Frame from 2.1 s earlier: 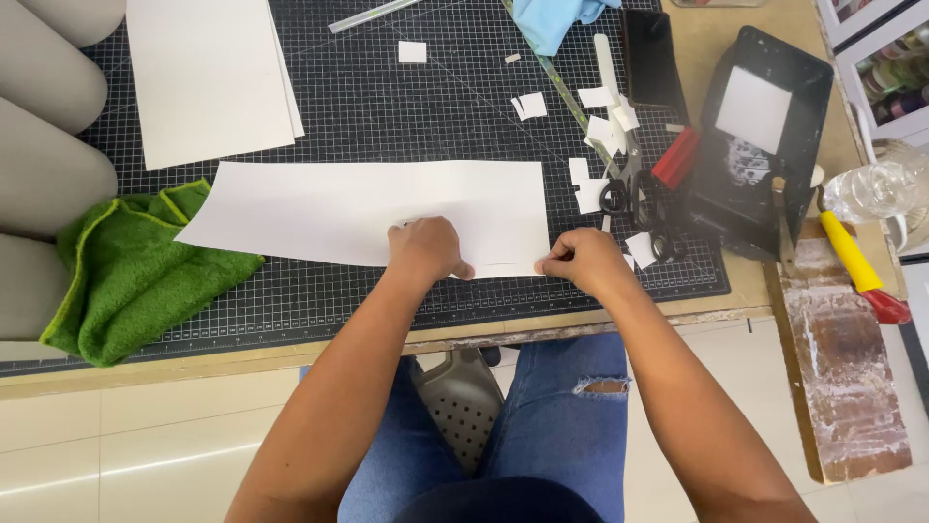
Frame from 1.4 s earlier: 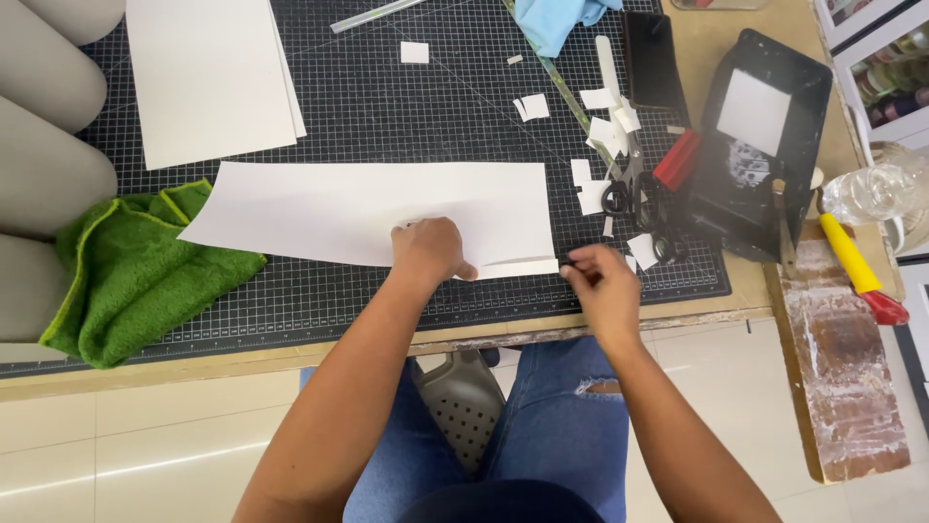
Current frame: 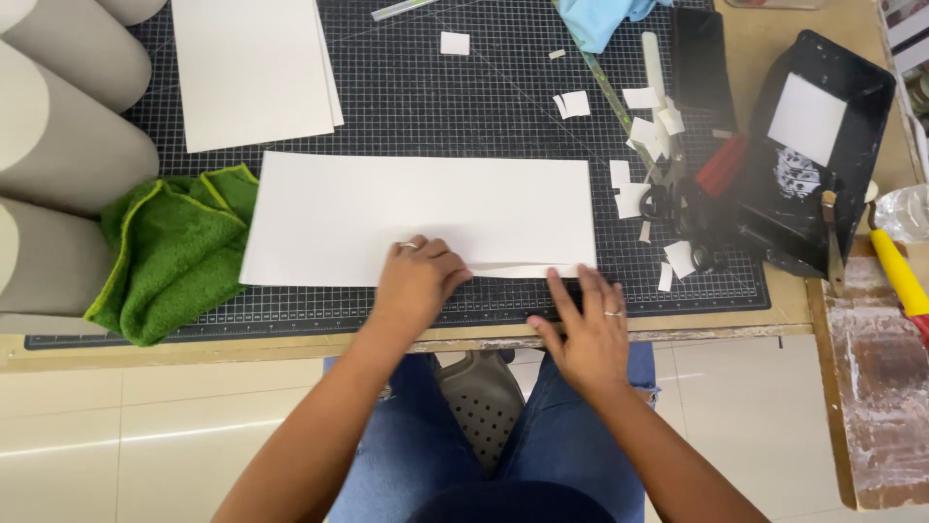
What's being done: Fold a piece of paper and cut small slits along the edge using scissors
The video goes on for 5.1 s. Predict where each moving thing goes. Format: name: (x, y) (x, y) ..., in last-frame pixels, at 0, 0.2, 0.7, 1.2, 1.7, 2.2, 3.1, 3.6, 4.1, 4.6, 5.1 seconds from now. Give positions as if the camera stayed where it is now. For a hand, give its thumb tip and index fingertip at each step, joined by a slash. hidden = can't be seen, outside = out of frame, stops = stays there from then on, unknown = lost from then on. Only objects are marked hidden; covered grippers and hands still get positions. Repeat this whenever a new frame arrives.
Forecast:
long white paper sheet: (421, 218) (451, 231) (453, 235) (451, 233) (449, 224) stops
left hand: (466, 274)/(458, 273) (498, 279)/(490, 278) (467, 291)/(455, 289) (459, 286)/(450, 287) (455, 277)/(444, 277) stops
right hand: (530, 320)/(549, 270) (541, 296)/(548, 261) (536, 279)/(535, 275) (550, 274)/(550, 275) (554, 274)/(557, 272) (552, 275)/(557, 271) (572, 274)/(578, 267) (605, 270)/(616, 252) (550, 304)/(533, 280) (531, 313)/(544, 276) (487, 321)/(508, 279)

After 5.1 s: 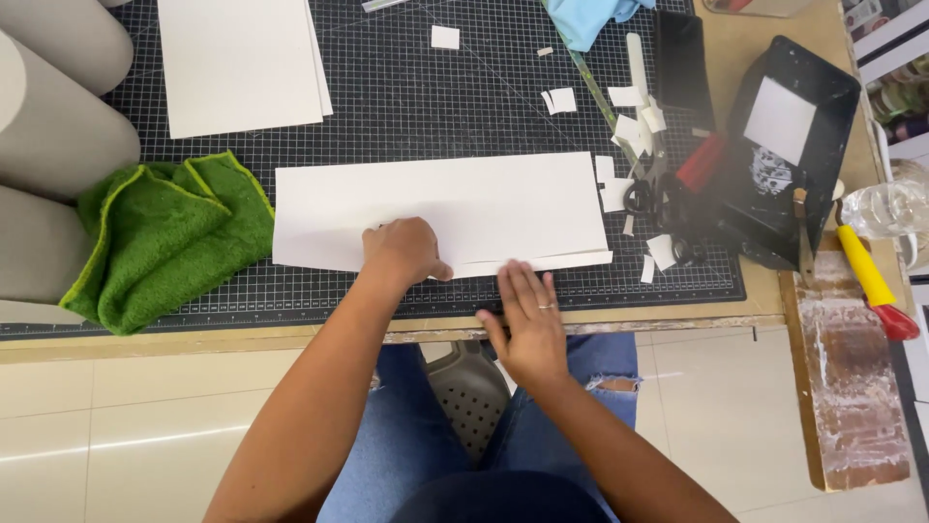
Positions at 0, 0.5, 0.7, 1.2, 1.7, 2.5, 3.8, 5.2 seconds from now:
left hand: (446, 271)/(432, 267) (444, 271)/(434, 267) (445, 272)/(433, 268) (442, 269)/(432, 262) (399, 279)/(401, 277) (377, 286)/(370, 287) (368, 279)/(361, 279) (386, 280)/(378, 279)
right hand: (477, 312)/(498, 270) (566, 297)/(588, 263) (562, 297)/(591, 262) (454, 319)/(476, 273) (450, 321)/(458, 272) (449, 322)/(457, 274) (447, 321)/(464, 274) (396, 329)/(412, 275)

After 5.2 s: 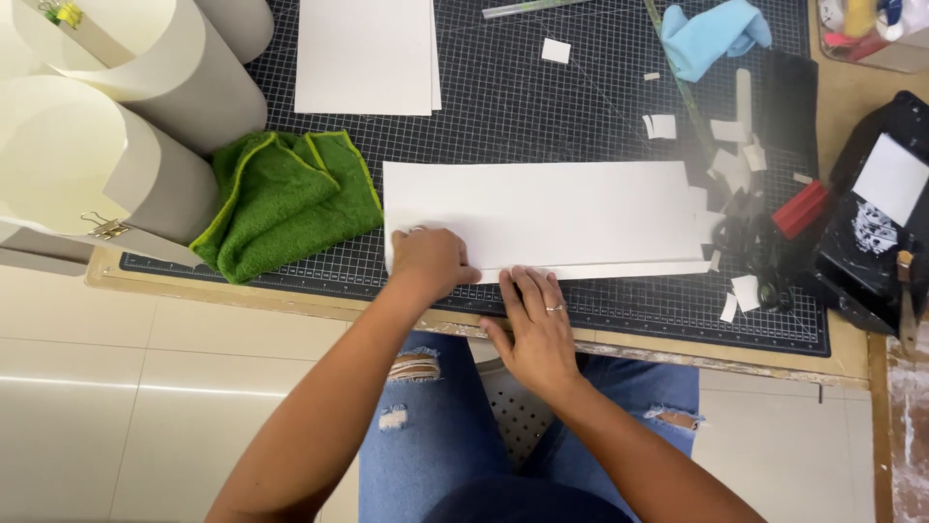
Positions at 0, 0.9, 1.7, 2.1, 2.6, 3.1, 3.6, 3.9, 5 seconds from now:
left hand: (473, 273)/(463, 271) (452, 281)/(450, 280) (415, 279)/(400, 278) (413, 280)/(400, 279) (414, 279)/(400, 278) (414, 279)/(399, 278) (413, 276)/(395, 275) (406, 275)/(389, 273) (441, 328)/(426, 287)
right hand: (478, 322)/(502, 272) (476, 324)/(496, 275) (477, 325)/(496, 277) (477, 324)/(496, 276) (450, 329)/(468, 285) (468, 322)/(487, 283) (424, 330)/(437, 283) (425, 330)/(437, 285) (438, 332)/(434, 291)

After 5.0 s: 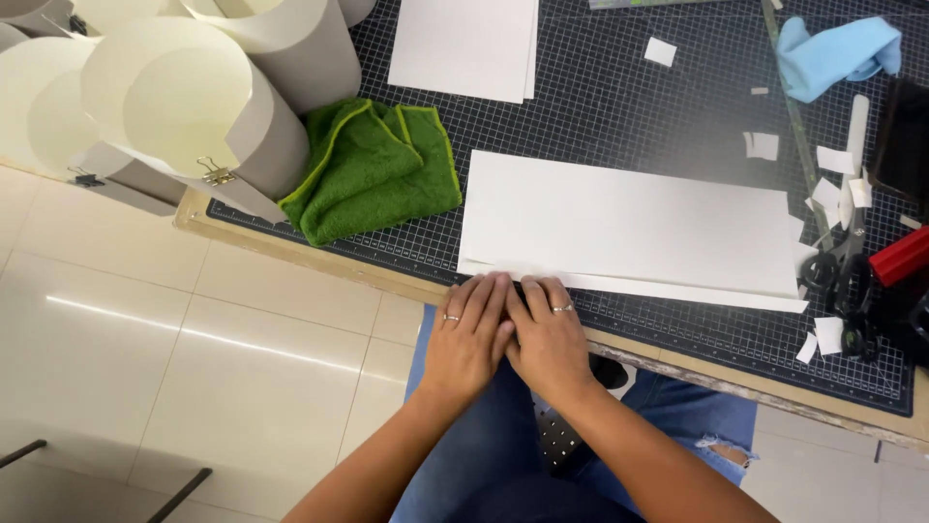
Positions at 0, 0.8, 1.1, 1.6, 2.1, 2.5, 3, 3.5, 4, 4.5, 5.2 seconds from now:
long white paper sheet: (630, 232) (630, 232) (632, 233) (634, 232) (636, 234) (633, 233) (626, 235) (630, 235) (633, 234) (664, 236) (636, 231)
left hand: (515, 320)/(506, 277) (494, 328)/(498, 282) (494, 331)/(498, 280) (508, 325)/(504, 274) (531, 326)/(515, 276) (520, 323)/(502, 272) (635, 338)/(643, 297) (572, 321)/(573, 279) (495, 306)/(477, 264) (600, 319)/(580, 261) (632, 326)/(640, 290)
right hand: (501, 323)/(505, 282) (499, 326)/(502, 275) (501, 329)/(506, 275) (567, 337)/(611, 284) (579, 332)/(614, 288) (677, 327)/(722, 296) (637, 323)/(649, 292) (709, 332)/(743, 302) (755, 327)/(793, 310) (743, 325)/(784, 310) (644, 319)/(644, 287)

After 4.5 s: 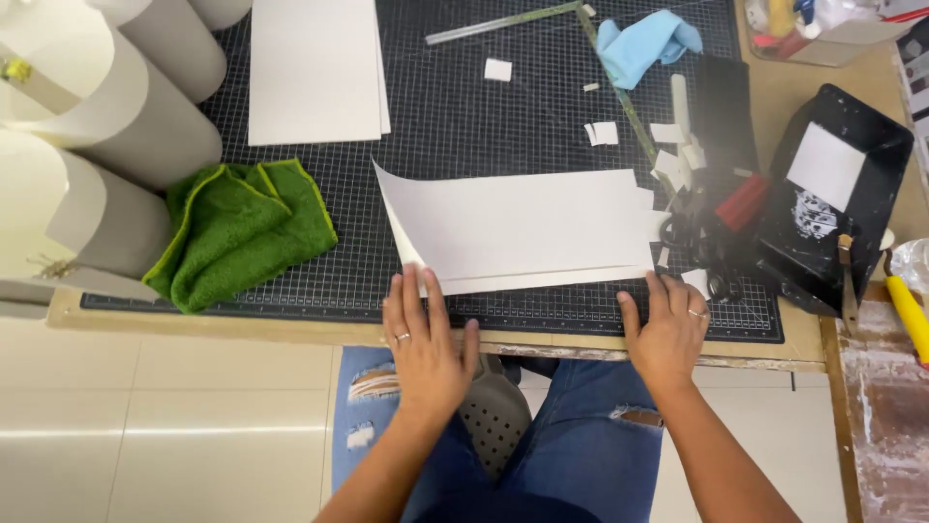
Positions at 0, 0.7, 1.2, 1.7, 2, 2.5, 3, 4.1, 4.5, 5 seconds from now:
long white paper sheet: (520, 232) (497, 233) (493, 235) (493, 233) (495, 232) (498, 234) (497, 232) (520, 252) (535, 283) (372, 279)
left hand: (472, 321)/(429, 272) (514, 320)/(512, 286) (466, 317)/(464, 287) (383, 322)/(370, 291) (368, 320)/(357, 290) (366, 321)/(356, 294) (356, 319)/(350, 298) (579, 389)/(557, 332) (619, 339)/(611, 345) (561, 342)/(531, 301)
right hand: (619, 297)/(649, 275) (524, 311)/(516, 282) (555, 308)/(574, 277) (626, 298)/(646, 272) (623, 301)/(650, 272) (469, 327)/(486, 282) (619, 304)/(645, 274) (634, 313)/(621, 307) (766, 352)/(764, 336) (702, 286)/(720, 284)

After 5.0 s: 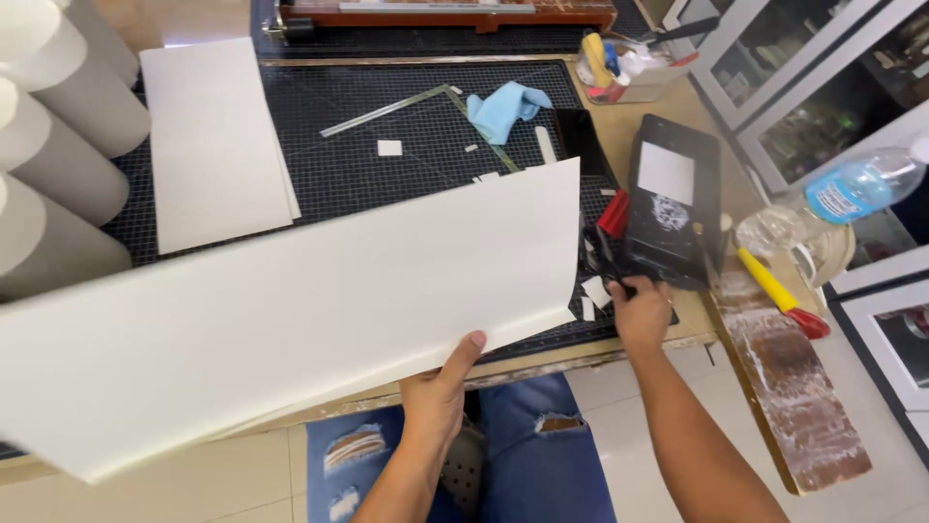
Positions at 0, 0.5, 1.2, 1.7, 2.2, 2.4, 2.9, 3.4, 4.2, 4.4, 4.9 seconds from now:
long white paper sheet: (305, 312) (214, 378) (312, 346) (261, 373) (168, 386) (172, 386) (175, 389) (170, 393) (186, 396) stops
black-handled scissors: (607, 266) (649, 282) (577, 316) (546, 310) (491, 392) (490, 389) (489, 392) (488, 397) (479, 403) (477, 409) (475, 414)
left hand: (478, 337)/(451, 311) (398, 363)/(389, 341) (455, 383)/(452, 354) (433, 344)/(421, 322) (413, 335)/(422, 339) (413, 336)/(424, 340) (413, 344)/(406, 327) (410, 348)/(404, 327) (415, 358)/(410, 344) (401, 360)/(396, 349) (402, 365)/(398, 348)
right hand: (613, 283)/(626, 279) (641, 306)/(659, 299) (528, 344)/(558, 314) (520, 348)/(529, 338) (482, 429)/(487, 437) (478, 425)/(491, 439) (479, 429)/(497, 444) (478, 440)/(498, 449) (470, 440)/(488, 453) (466, 449)/(483, 458) (465, 454)/(481, 465)

